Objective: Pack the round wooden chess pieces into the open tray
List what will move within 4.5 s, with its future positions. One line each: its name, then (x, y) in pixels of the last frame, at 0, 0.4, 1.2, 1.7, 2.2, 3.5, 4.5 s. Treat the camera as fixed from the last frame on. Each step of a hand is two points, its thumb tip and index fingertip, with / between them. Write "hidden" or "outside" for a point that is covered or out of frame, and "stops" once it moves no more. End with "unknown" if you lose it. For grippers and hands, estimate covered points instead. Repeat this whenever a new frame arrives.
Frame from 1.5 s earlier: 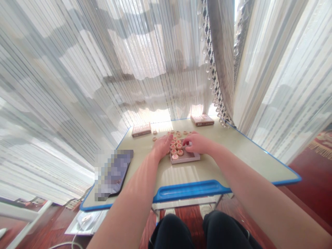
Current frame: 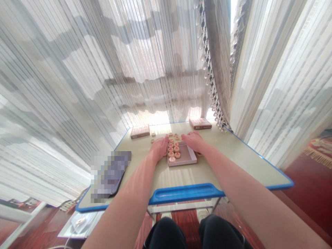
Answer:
left hand: (167, 137)/(170, 143) (167, 137)/(170, 143) (168, 137)/(170, 143) (168, 137)/(170, 143) (168, 137)/(170, 143) (161, 139)/(161, 139) (162, 142)/(167, 145)
right hand: (182, 136)/(182, 141) (182, 136)/(181, 140) (184, 137)/(185, 144) (182, 138)/(182, 143) (184, 140)/(182, 144) (184, 151)/(185, 151) (179, 155)/(177, 151)

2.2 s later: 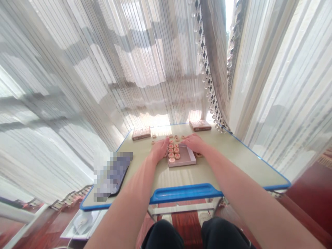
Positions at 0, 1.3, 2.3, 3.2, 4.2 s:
left hand: (168, 138)/(171, 144) (161, 140)/(162, 140) (162, 143)/(167, 146) (172, 147)/(177, 146) (172, 148)/(177, 154)
right hand: (184, 141)/(182, 145) (184, 152)/(185, 151) (179, 155)/(178, 152) (181, 154)/(180, 152) (181, 156)/(178, 156)

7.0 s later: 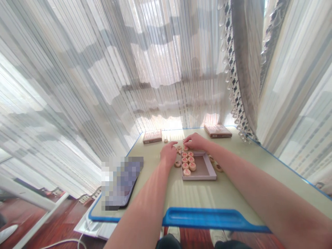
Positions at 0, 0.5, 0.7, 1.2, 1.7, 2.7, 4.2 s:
round wooden chess piece with red character: hidden hidden hidden (188, 144) (205, 156) (200, 171) (195, 172)
left hand: (173, 147)/(178, 143) (173, 147)/(179, 145) (174, 147)/(178, 144) (175, 146)/(179, 145) (178, 149)/(184, 150) stops
right hand: (186, 145)/(185, 145) (186, 145)/(187, 144) (188, 144)/(186, 142) (189, 144)/(188, 142) (203, 160)/(203, 157) (203, 171)/(201, 168) (194, 165)/(194, 163)

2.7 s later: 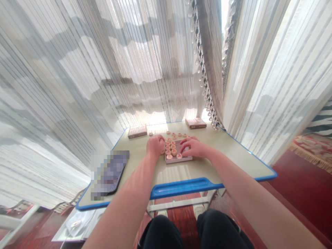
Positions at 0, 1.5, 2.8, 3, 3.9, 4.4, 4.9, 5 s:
left hand: (160, 140)/(165, 142) (160, 140)/(165, 142) (167, 135)/(170, 140) (167, 136)/(170, 140) (169, 136)/(173, 141) (163, 134)/(165, 142) (162, 140)/(163, 137) (162, 140)/(165, 138)
right hand: (182, 156)/(181, 154) (175, 152)/(175, 150) (176, 145)/(177, 145) (178, 143)/(178, 145) (179, 143)/(180, 145) (181, 140)/(182, 143) stops

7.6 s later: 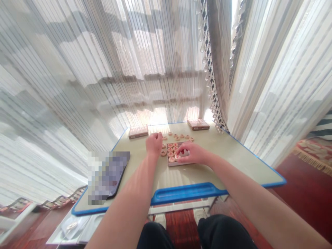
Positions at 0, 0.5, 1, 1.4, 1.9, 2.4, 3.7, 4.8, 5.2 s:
left hand: (160, 133)/(163, 140) (166, 134)/(167, 143) (166, 134)/(167, 143) (162, 134)/(160, 136) (157, 135)/(159, 139) (157, 141)/(160, 140) (154, 145)/(158, 138) (154, 140)/(155, 135) (160, 139)/(162, 137)
right hand: (178, 161)/(177, 157) (178, 163)/(178, 158) (184, 141)/(185, 142) (196, 137)/(195, 139) (194, 144)/(191, 139) (195, 142)/(190, 140) (190, 138)/(189, 137) stops

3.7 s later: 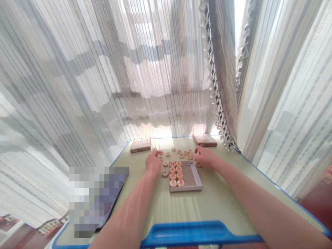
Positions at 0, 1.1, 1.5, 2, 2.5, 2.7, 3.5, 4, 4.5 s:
round wooden chess piece: (168, 154) (168, 154) (165, 157) (164, 158) (162, 159) (162, 159) hidden hidden hidden
left hand: (158, 162)/(161, 153) (157, 155)/(159, 150) (164, 154)/(166, 152) (166, 155)/(169, 154) (157, 156)/(163, 147) (151, 153)/(156, 145) (161, 156)/(165, 153) (172, 154)/(174, 155) (172, 152)/(172, 162)
right hand: (196, 156)/(195, 154) (196, 157)/(193, 154) (197, 154)/(194, 152) (193, 155)/(188, 154) (191, 156)/(187, 156) (191, 162)/(186, 161) (188, 157)/(185, 153) (197, 156)/(194, 157) (197, 154)/(193, 152)

